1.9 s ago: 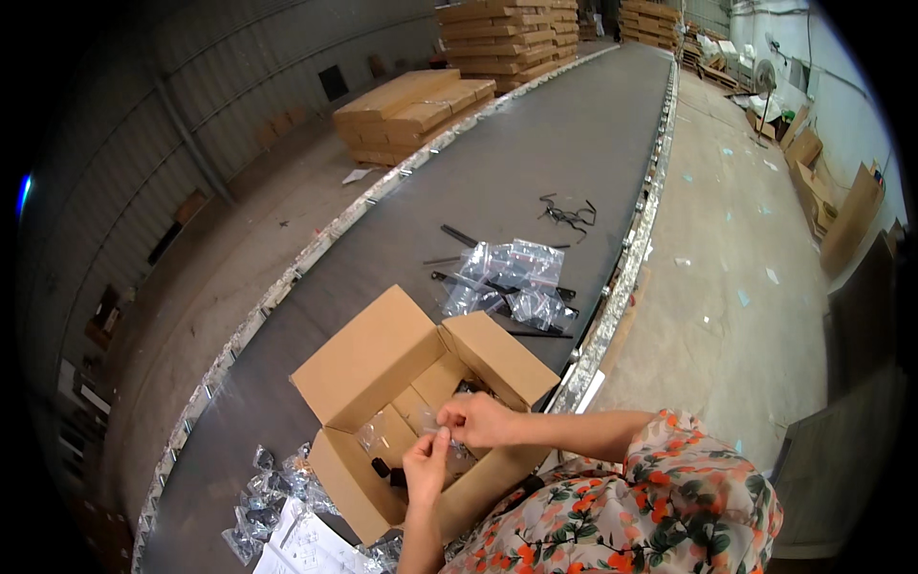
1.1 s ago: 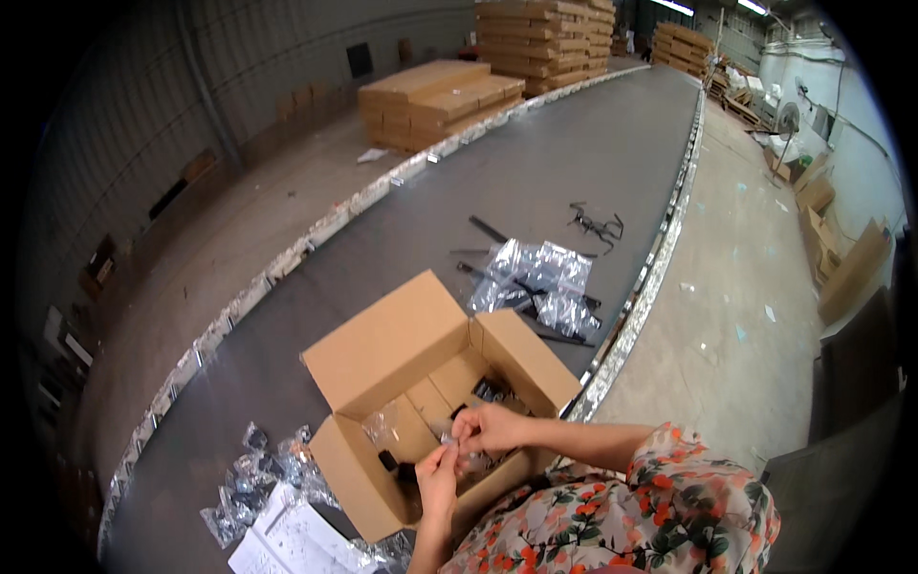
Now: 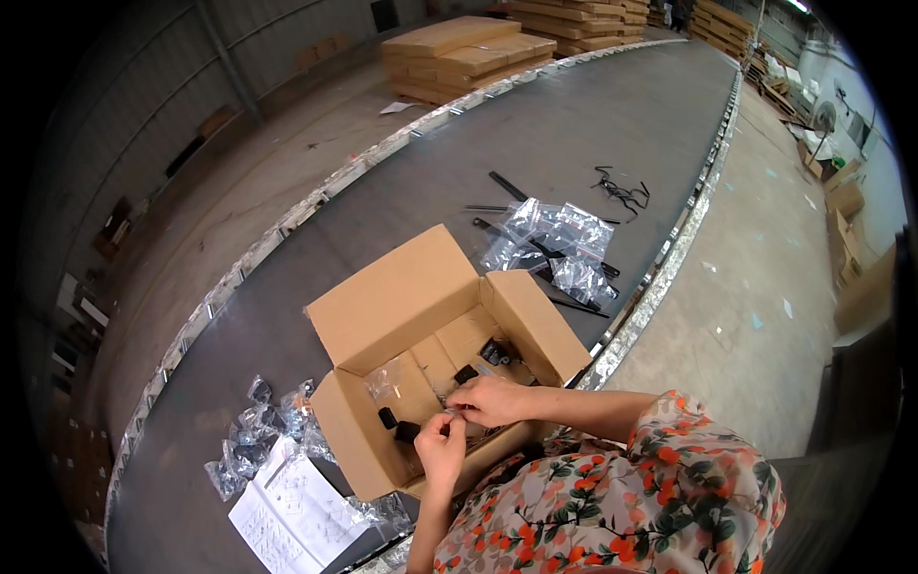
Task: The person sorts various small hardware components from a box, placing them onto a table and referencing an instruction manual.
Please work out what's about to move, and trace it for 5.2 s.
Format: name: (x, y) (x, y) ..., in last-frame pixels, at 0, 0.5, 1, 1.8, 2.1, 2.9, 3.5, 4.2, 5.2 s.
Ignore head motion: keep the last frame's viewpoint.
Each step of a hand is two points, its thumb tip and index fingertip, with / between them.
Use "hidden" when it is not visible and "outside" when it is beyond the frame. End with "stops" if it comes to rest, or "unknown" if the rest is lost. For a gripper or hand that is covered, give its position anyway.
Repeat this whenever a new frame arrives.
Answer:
small clear plastic bag: (462, 420) (477, 396) (473, 379) (465, 419) (454, 414) (471, 390) (465, 390) stops
left hand: (455, 417)/(454, 422) (466, 409)/(462, 413) (484, 401)/(445, 377) (484, 414)/(444, 397) (475, 416)/(440, 399) (482, 401)/(452, 384) (484, 400)/(450, 385) (479, 399)/(447, 388) (474, 391)/(447, 384)
right hand: (464, 415)/(453, 407) (466, 395)/(463, 388) (467, 373)/(467, 377) (456, 408)/(452, 407) (451, 411)/(459, 405) (458, 381)/(467, 384) (452, 379)/(465, 381) (452, 382)/(459, 382) (546, 116)/(539, 116)

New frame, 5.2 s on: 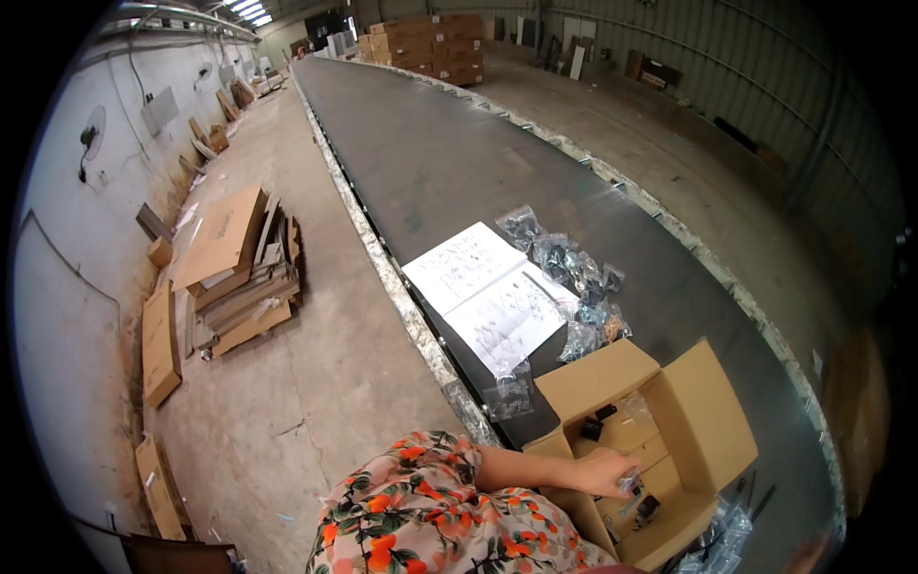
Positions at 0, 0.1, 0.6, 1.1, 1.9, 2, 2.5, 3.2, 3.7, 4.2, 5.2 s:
small clear plastic bag: (628, 482) (629, 481) (624, 481) (624, 481) (623, 483) (624, 483) (624, 473) (622, 405) (606, 427) (610, 431) (621, 434)
left hand: (623, 495)/(632, 471) (624, 494)/(631, 472) (619, 494)/(630, 469) (618, 497)/(630, 472) (616, 498)/(629, 472) (619, 496)/(629, 472) (623, 491)/(629, 468) (637, 427)/(634, 398) (611, 443)/(624, 412) (614, 446)/(627, 413) (620, 450)/(632, 418)
right hand: (813, 526)/(812, 520) (780, 514)/(782, 507) (695, 494)/(698, 493) (693, 497)/(696, 494) (696, 497)/(700, 492) (696, 496)/(700, 492) (695, 496)/(700, 492) (692, 500)/(697, 496) (619, 494)/(637, 474) (635, 494)/(652, 479) (631, 497)/(647, 483)

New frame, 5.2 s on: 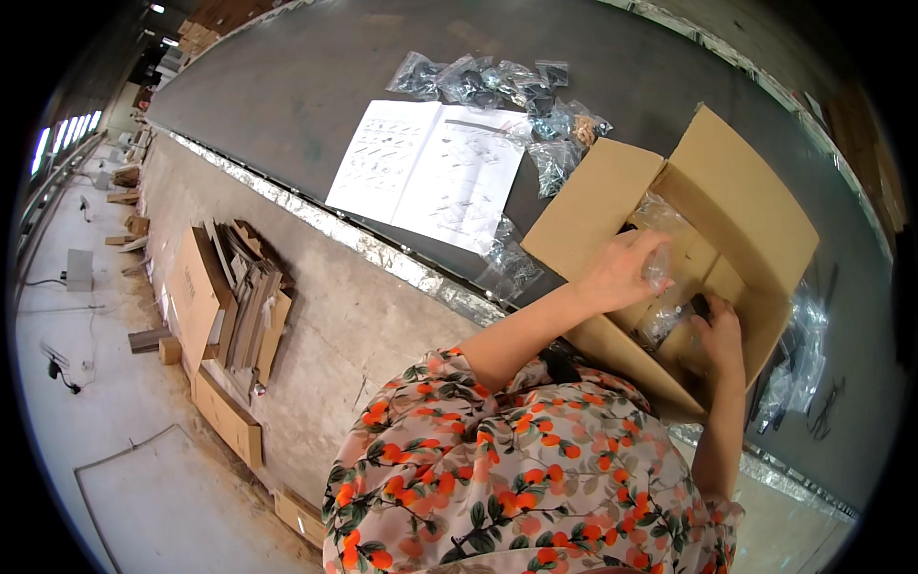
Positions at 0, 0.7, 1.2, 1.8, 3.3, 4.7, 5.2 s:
small clear plastic bag: (657, 265) (640, 259) (627, 245) (603, 221) (615, 232) (636, 251) (637, 264)
black metal bracket: (700, 306) (702, 276) (702, 276) (702, 276) (696, 268) (668, 284) (675, 277)
black metal bracket: (714, 325) (714, 325) (710, 323) (702, 295) (699, 286) (674, 298) (686, 293)
left hand: (664, 284)/(663, 243) (650, 278)/(653, 236) (651, 263)/(640, 219) (637, 227)/(610, 191) (646, 244)/(626, 206) (649, 263)/(647, 234) (661, 282)/(653, 270)
right hand: (695, 320)/(707, 299) (730, 294)/(737, 286) (719, 320)/(719, 310) (710, 293)/(714, 278) (700, 279)/(700, 269) (670, 290)/(675, 280) (690, 281)/(691, 273)

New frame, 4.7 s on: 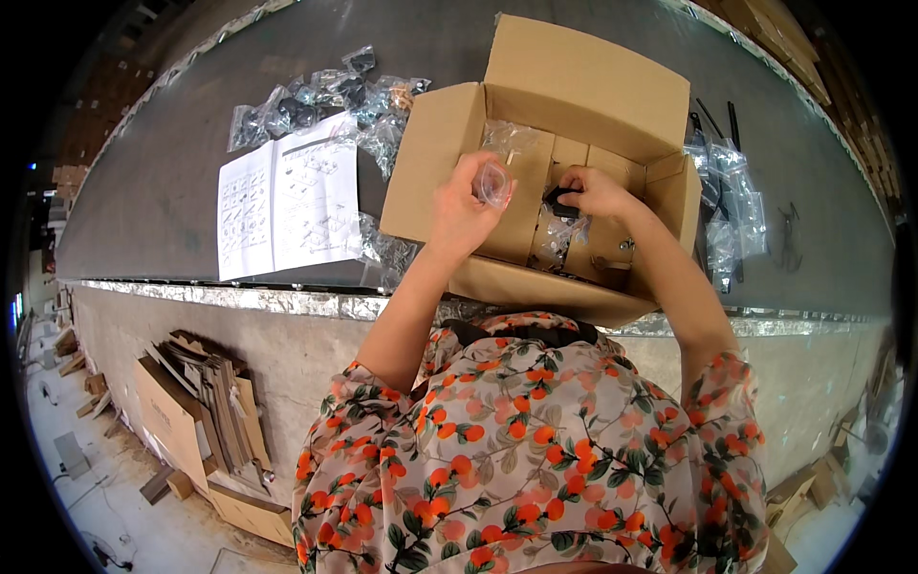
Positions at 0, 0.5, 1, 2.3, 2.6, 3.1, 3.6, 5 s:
small clear plastic bag: (491, 182) (496, 194) (476, 200) (476, 194) (476, 198) (500, 193) (498, 181) (482, 195)
black metal bracket: (555, 197) (542, 186) (516, 185) (524, 200) (524, 210) (538, 201) (544, 199) (528, 209)
black metal bracket: (567, 207) (560, 196) (542, 205) (539, 173) (528, 194) (558, 170) (536, 183) (534, 188)
left hand: (509, 187)/(492, 160) (529, 199)/(516, 191) (513, 201)/(496, 190) (509, 199)/(498, 189) (507, 201)/(496, 187) (524, 203)/(514, 190) (524, 191)/(515, 182) (517, 200)/(504, 192)
right hand: (560, 201)/(562, 189) (561, 183)/(559, 175) (538, 190)/(538, 187) (555, 176)/(548, 164) (557, 195)/(546, 182) (585, 177)/(576, 163) (564, 196)/(553, 187) (537, 205)/(533, 188)

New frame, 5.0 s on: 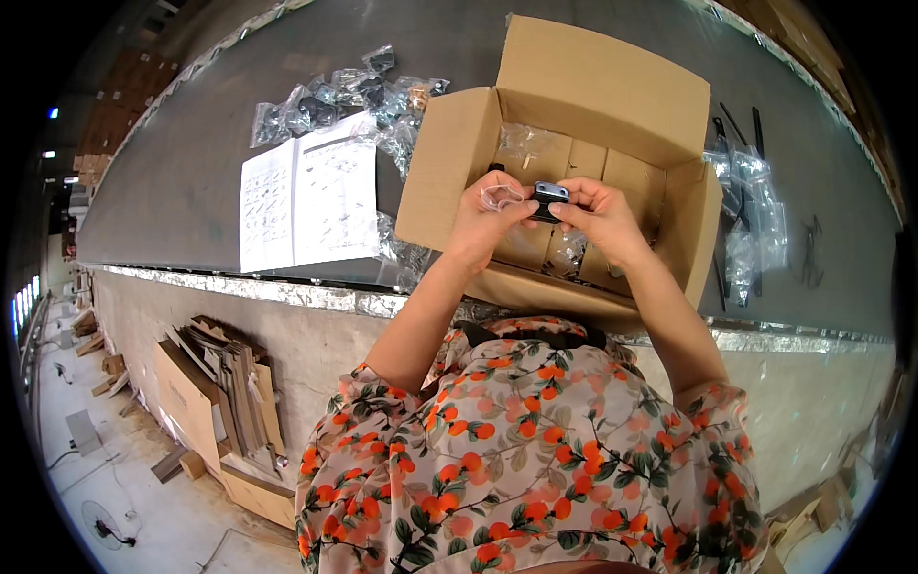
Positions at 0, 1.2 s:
small clear plastic bag: (498, 198) (413, 230)
black metal bracket: (545, 212) (464, 219)
black metal bracket: (551, 192) (452, 199)
left hand: (533, 203)/(520, 195) (450, 216)/(428, 215)
right hand: (554, 209)/(551, 192) (517, 199)/(516, 183)

